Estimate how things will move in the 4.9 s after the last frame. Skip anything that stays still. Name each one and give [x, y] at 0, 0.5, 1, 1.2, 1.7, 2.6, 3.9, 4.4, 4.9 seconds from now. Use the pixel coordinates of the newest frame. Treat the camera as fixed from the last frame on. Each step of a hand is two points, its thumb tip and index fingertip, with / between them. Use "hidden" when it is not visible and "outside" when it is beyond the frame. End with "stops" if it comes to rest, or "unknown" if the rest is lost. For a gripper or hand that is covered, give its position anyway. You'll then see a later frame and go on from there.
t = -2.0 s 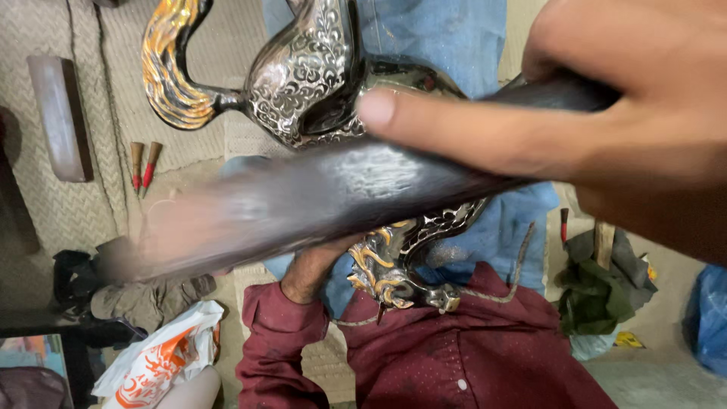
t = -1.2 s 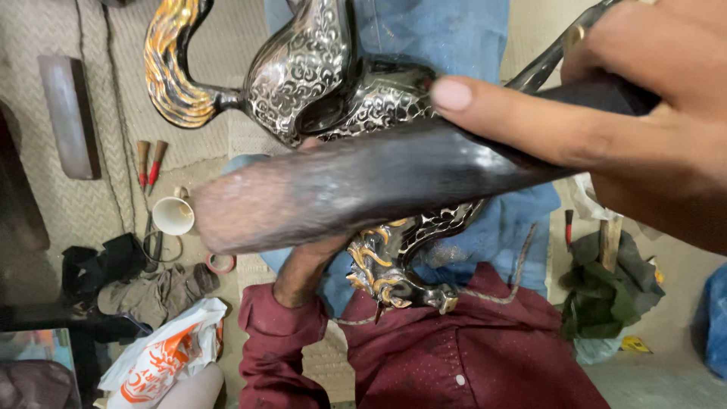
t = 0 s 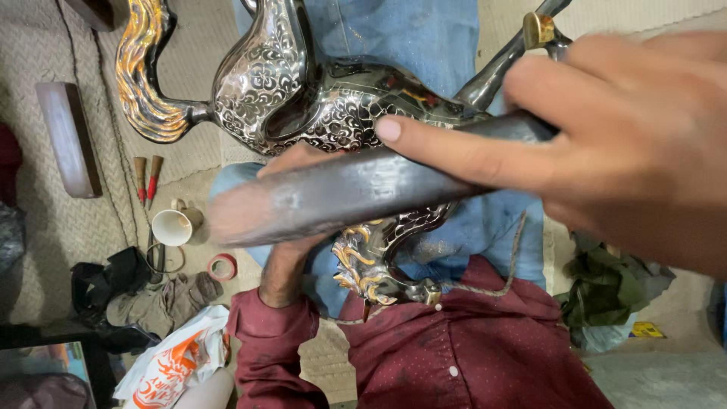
dark wooden mallet stick: [369, 187] [353, 228] [381, 176] [382, 171] [367, 170] [405, 154] [671, 228] [632, 154] [602, 143]
red-handled engraving chisel: hidden hidden hidden hidden hidden hidden [434, 153] [433, 134] [441, 149]
left hand: [364, 187]/[358, 167] [366, 185]/[353, 166] [362, 184]/[350, 164] [370, 181]/[360, 159] [370, 181]/[360, 159] [350, 165]/[331, 152] [407, 159]/[466, 133] [413, 144]/[466, 114] [414, 161]/[468, 127]
right hand: [538, 168]/[423, 141] [531, 159]/[422, 154] [529, 146]/[415, 130] [542, 113]/[425, 113] [565, 107]/[445, 110] [531, 143]/[462, 88] [565, 199]/[596, 198] [563, 185]/[650, 161] [559, 177]/[639, 147]

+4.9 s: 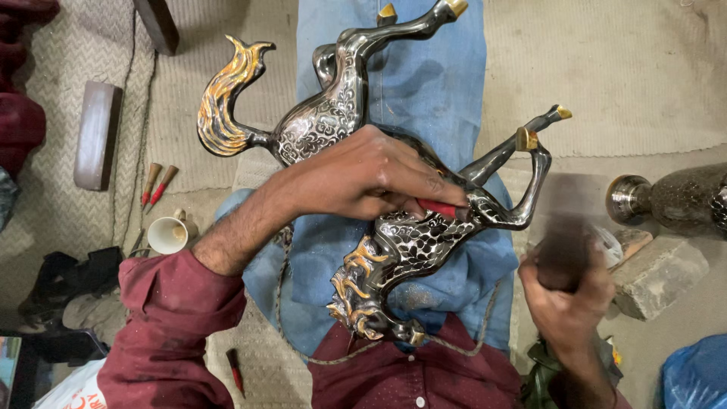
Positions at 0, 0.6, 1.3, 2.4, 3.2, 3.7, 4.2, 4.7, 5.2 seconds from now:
dark wooden mallet stick: [566, 233] [550, 226] [602, 229] [550, 247] [630, 241] [541, 230] [563, 163] [556, 173] [537, 181]
red-handled engraving chisel: [441, 209] [445, 210] [447, 214] [358, 152] [402, 179] [413, 189] [420, 176] [426, 178] [434, 179]
left hand: [416, 215]/[466, 195] [417, 208]/[459, 196] [412, 208]/[458, 202] [370, 168]/[360, 127] [388, 196]/[415, 160] [388, 198]/[428, 167] [400, 189]/[435, 158] [406, 195]/[440, 160] [418, 195]/[451, 160]
right hand: [530, 257]/[594, 240] [536, 252]/[559, 226] [544, 257]/[558, 228] [492, 272]/[510, 273] [541, 264]/[578, 251] [549, 249]/[564, 219] [540, 231]/[583, 185] [551, 231]/[563, 179] [558, 226]/[591, 166]

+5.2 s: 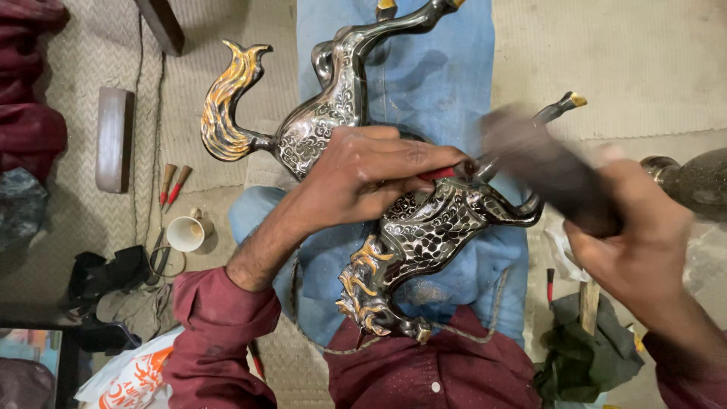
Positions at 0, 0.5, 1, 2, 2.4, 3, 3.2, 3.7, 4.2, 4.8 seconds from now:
dark wooden mallet stick: [551, 170] [637, 154] [575, 171] [561, 144] [543, 152] [534, 171] [531, 169] [543, 163] [651, 199] [658, 169]
red-handled engraving chisel: [441, 174] [450, 175] [439, 174] [435, 170] [436, 171] [441, 174] [442, 175] [431, 158] [431, 175] [425, 159]
left hand: [425, 190]/[457, 155] [425, 190]/[461, 158] [428, 187]/[453, 154] [411, 182]/[450, 145] [406, 184]/[448, 147] [398, 187]/[448, 154] [401, 187]/[450, 156] [422, 181]/[446, 136] [406, 187]/[450, 151] [418, 175]/[435, 137]
right hand: [573, 216]/[609, 154] [579, 222]/[613, 160] [574, 223]/[630, 169] [551, 211]/[591, 140] [550, 204]/[580, 142] [556, 211]/[590, 140] [557, 215]/[590, 144] [548, 219]/[588, 154] [558, 217]/[581, 207] [553, 209]/[586, 182]

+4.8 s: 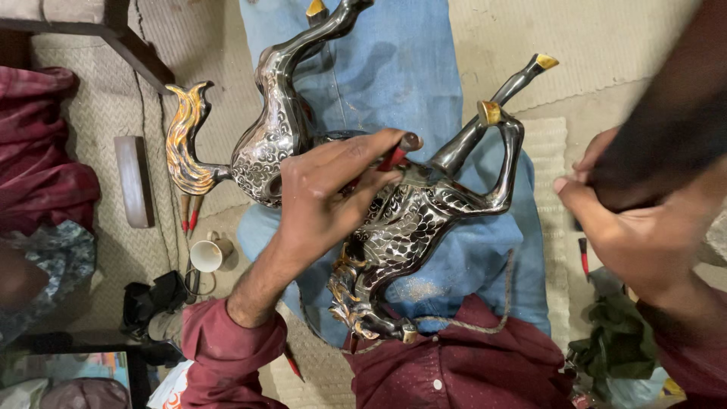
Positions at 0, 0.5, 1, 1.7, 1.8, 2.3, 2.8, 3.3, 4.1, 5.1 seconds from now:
dark wooden mallet stick: [670, 119] [548, 84] [479, 138] [498, 127] [515, 115] [507, 114] [558, 61] [460, 133] [453, 85] [453, 112]
red-handled engraving chisel: [395, 156] [397, 156] [392, 161] [400, 159] [399, 160] [358, 160] [386, 160] [383, 164] [369, 158] [373, 161]
left hand: [394, 172]/[398, 133] [389, 173]/[398, 133] [391, 174]/[407, 132] [387, 176]/[404, 138] [383, 180]/[401, 143] [372, 168]/[360, 133] [376, 183]/[386, 133] [383, 178]/[372, 136] [378, 175]/[363, 132] [382, 172]/[368, 143]
right hand: [555, 182]/[587, 147] [552, 176]/[556, 100] [552, 173]/[549, 91] [544, 179]/[547, 98] [546, 181]/[531, 109] [555, 174]/[563, 89] [570, 140]/[597, 66] [551, 166]/[505, 87] [533, 144]/[485, 51] [550, 141]/[494, 52]

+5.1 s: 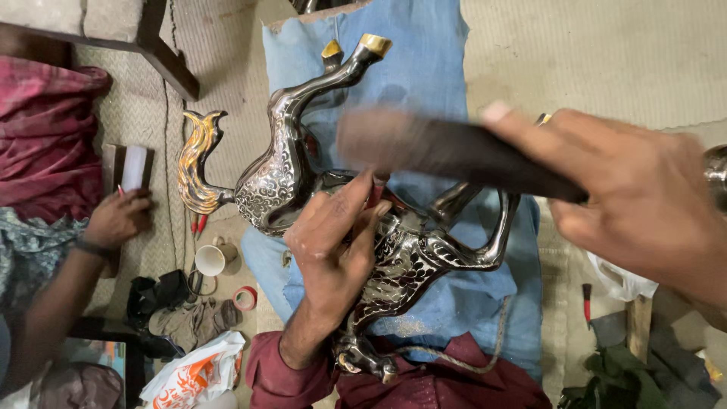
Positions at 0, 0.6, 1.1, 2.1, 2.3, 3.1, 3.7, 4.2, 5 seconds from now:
dark wooden mallet stick: [460, 153] [548, 158] [591, 252] [497, 231] [601, 235] [580, 197] [540, 225] [549, 228] [585, 253]
red-handled engraving chisel: [376, 193] [312, 193] [427, 208] [423, 218] [424, 213] [428, 212] [430, 213] [433, 214] [436, 208]
engraved black and gold metal horse statue: [373, 229] [367, 226] [368, 244] stops
left hand: [384, 204]/[371, 177] [337, 203]/[322, 163] [420, 225]/[452, 185] [413, 238]/[450, 204] [414, 237]/[448, 193] [416, 237]/[450, 194] [416, 235]/[452, 200] [418, 237]/[455, 203] [420, 234]/[467, 192]
right hand: [556, 192]/[504, 102] [567, 220]/[603, 150] [522, 286]/[551, 279] [513, 280]/[540, 238] [524, 274]/[577, 241] [524, 269]/[551, 225] [520, 271]/[550, 237] [517, 273]/[568, 219] [521, 280]/[568, 260]

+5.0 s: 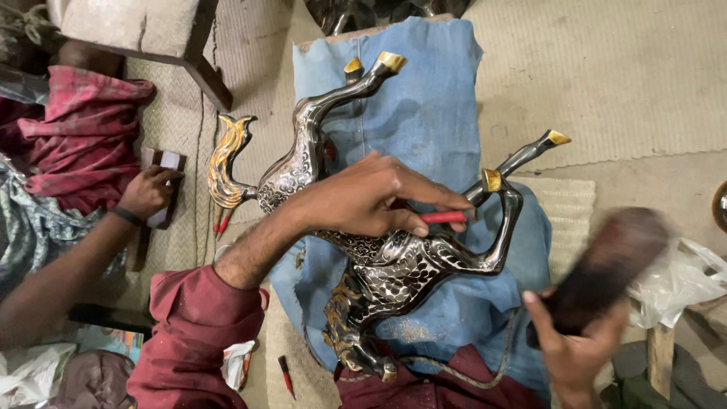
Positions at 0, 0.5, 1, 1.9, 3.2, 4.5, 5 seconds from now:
dark wooden mallet stick: [600, 275] [629, 255] [600, 234] [538, 246] [587, 250] [425, 169] [445, 123]
red-handled engraving chisel: [445, 217] [444, 211] [447, 214] [447, 217] [378, 200] stops
left hand: [429, 242]/[476, 203] [429, 236]/[471, 196] [431, 238]/[473, 204] [428, 238]/[478, 202] [392, 214]/[375, 174] [386, 216]/[368, 185] [387, 220]/[372, 184]
right hand: [533, 298]/[582, 281] [550, 302]/[598, 274] [542, 290]/[600, 237] [536, 292]/[564, 248] [528, 283]/[556, 278] [533, 219]/[468, 139] [537, 214]/[491, 99]

